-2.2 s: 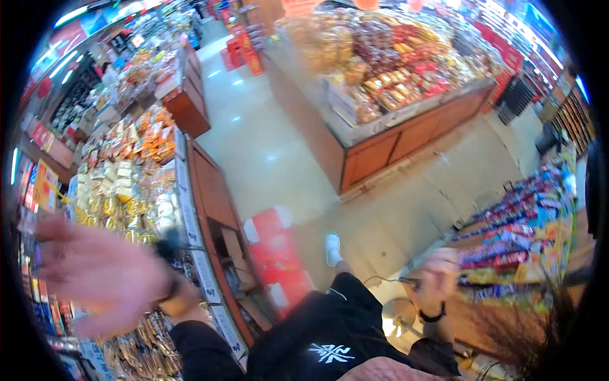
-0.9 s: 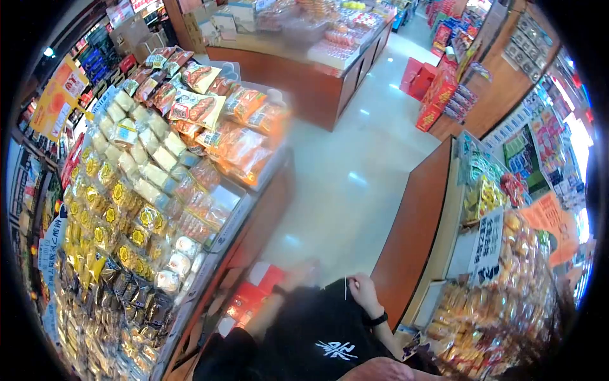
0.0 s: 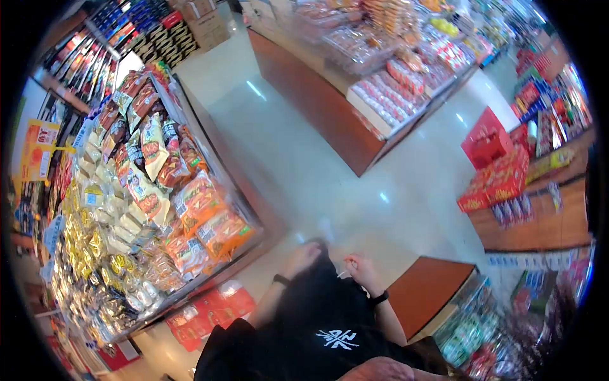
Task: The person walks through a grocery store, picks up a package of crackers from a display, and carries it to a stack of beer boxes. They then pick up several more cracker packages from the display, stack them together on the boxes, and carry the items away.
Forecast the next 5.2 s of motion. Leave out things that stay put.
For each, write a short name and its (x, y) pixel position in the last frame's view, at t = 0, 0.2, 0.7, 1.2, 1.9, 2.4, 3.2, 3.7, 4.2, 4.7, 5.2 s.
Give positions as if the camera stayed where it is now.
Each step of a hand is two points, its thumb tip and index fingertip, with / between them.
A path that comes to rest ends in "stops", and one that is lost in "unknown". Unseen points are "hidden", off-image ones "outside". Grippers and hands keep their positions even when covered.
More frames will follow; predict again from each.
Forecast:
left hand: (318, 252)/(318, 245) (314, 215)/(313, 210) (280, 152)/(280, 151) (234, 88)/(234, 91) (205, 52)/(205, 56) (187, 50)/(187, 53) (163, 50)/(163, 53) (142, 62)/(143, 66) (136, 75)/(137, 78) (139, 73)/(140, 75) (138, 72)/(142, 73)
right hand: (347, 262)/(345, 260) (345, 219)/(343, 219) (301, 125)/(299, 126) (253, 53)/(247, 53) (220, 41)/(220, 43) (198, 38)/(197, 40) (170, 38)/(170, 39) (146, 52)/(146, 53) (131, 72)/(132, 73) (131, 81)/(131, 83) (133, 80)/(131, 84)

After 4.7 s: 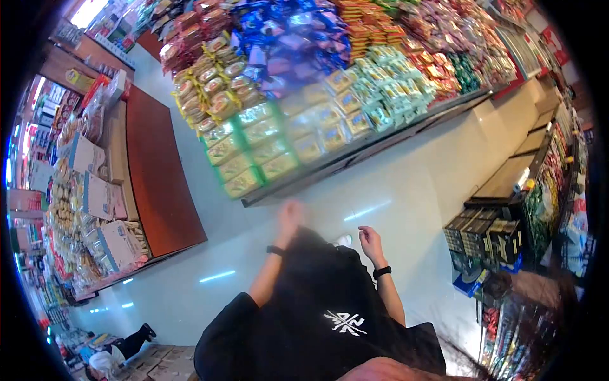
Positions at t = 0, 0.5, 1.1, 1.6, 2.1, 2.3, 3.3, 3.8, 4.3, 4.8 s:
green-edged yellow cracker pack: (269, 150) (269, 150) (269, 147) (270, 142) (312, 182) (330, 196) (384, 335) (385, 363) outside outside
left hand: (297, 203)/(297, 200) (257, 157)/(243, 146) (259, 146)/(248, 137) (260, 151)/(254, 143) (292, 178)/(292, 164) (314, 192)/(315, 178) (386, 328)/(390, 321) (395, 358)/(397, 354) (407, 379)/(410, 377) outside
right hand: (362, 231)/(361, 227) (288, 158)/(290, 144) (281, 137)/(286, 124) (285, 141)/(292, 136) (323, 194)/(332, 185) (344, 212)/(351, 207) (377, 345)/(377, 346) (372, 370)/(372, 371) outside outside

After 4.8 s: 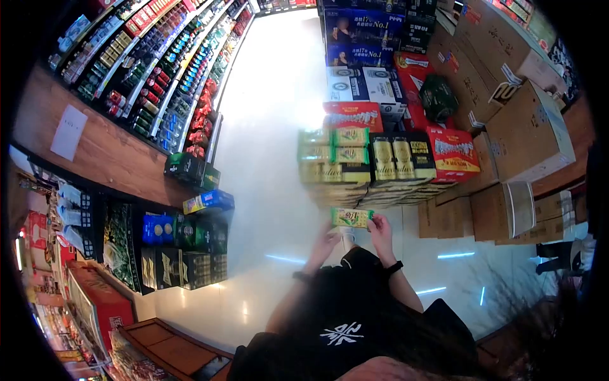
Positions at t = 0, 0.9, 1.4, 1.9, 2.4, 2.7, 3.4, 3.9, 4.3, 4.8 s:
green-edged yellow cracker pack: (352, 218) (352, 154) stops
left hand: (339, 236)/(331, 220) (351, 174)/(340, 159) (354, 170)/(345, 161) (337, 193)/(333, 186) (302, 280)/(296, 273) (300, 336)/(294, 330) outside outside outside outside
right hand: (368, 222)/(371, 216) (367, 159)/(369, 155) (366, 157)/(370, 151) (363, 169)/(362, 169) (314, 268)/(310, 268) (302, 326)/(298, 327) outside outside outside outside

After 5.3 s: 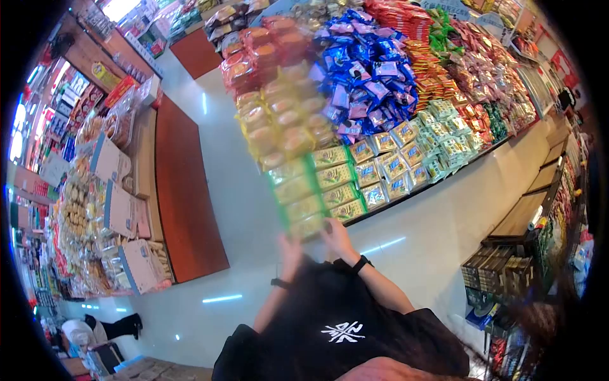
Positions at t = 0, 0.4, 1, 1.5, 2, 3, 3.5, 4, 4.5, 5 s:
green-edged yellow cracker pack: (306, 227) (311, 228) (397, 260) (447, 312) (441, 359) outside outside stops
left hand: (296, 234)/(288, 230) (299, 234)/(296, 231) (394, 261)/(390, 257) (451, 313)/(450, 306) (450, 359)/(446, 356) outside outside outside outside outside
right hand: (320, 230)/(326, 218) (327, 232)/(332, 226) (411, 270)/(419, 263) (449, 323)/(454, 320) (436, 370)/(437, 369) outside outside outside outside outside

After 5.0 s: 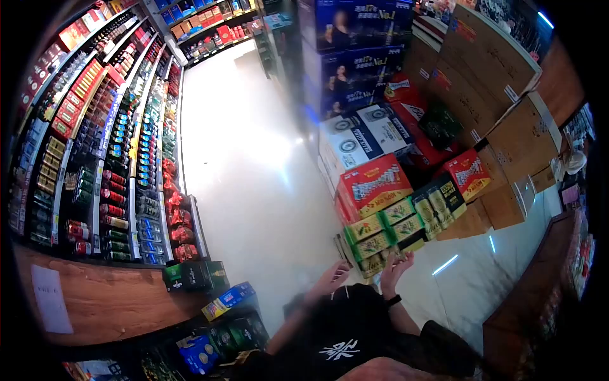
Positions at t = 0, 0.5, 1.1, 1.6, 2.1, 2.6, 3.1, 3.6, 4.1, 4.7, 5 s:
left hand: (347, 276)/(346, 261) (291, 261)/(291, 252) (277, 210)/(280, 206) (249, 195)/(253, 195) (209, 223)/(212, 220) (226, 258)/(227, 255) (245, 310)/(244, 306) outside (359, 368)/(357, 365) outside outside
right hand: (392, 253)/(404, 248) (294, 266)/(292, 263) (278, 209)/(275, 206) (252, 199)/(250, 196) (207, 223)/(205, 224) (228, 255)/(227, 260) (238, 305)/(240, 313) (277, 376)/(281, 380) outside outside outside

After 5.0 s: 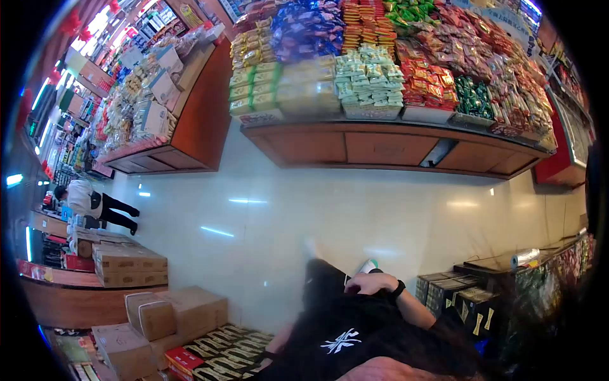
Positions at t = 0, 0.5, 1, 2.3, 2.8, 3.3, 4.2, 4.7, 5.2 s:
green-edged yellow cracker pack: (241, 93) (241, 93) (241, 93) (240, 94) (239, 97) (228, 102) (219, 170) (206, 226) (212, 265)
left hand: (302, 330)/(303, 321) (252, 271)/(257, 265) (226, 217)/(228, 211) (227, 93)/(230, 93) (229, 93)/(231, 97) (220, 95)/(221, 100) (208, 157)/(214, 158) (193, 215)/(204, 218) (208, 256)/(217, 261)
right hand: (352, 299)/(345, 290) (284, 217)/(289, 218) (253, 176)/(258, 177) (240, 90)/(247, 87) (237, 93)/(243, 91) (224, 102)/(230, 100) (216, 177)/(218, 183) (199, 231)/(200, 239) (199, 268)/(197, 274)

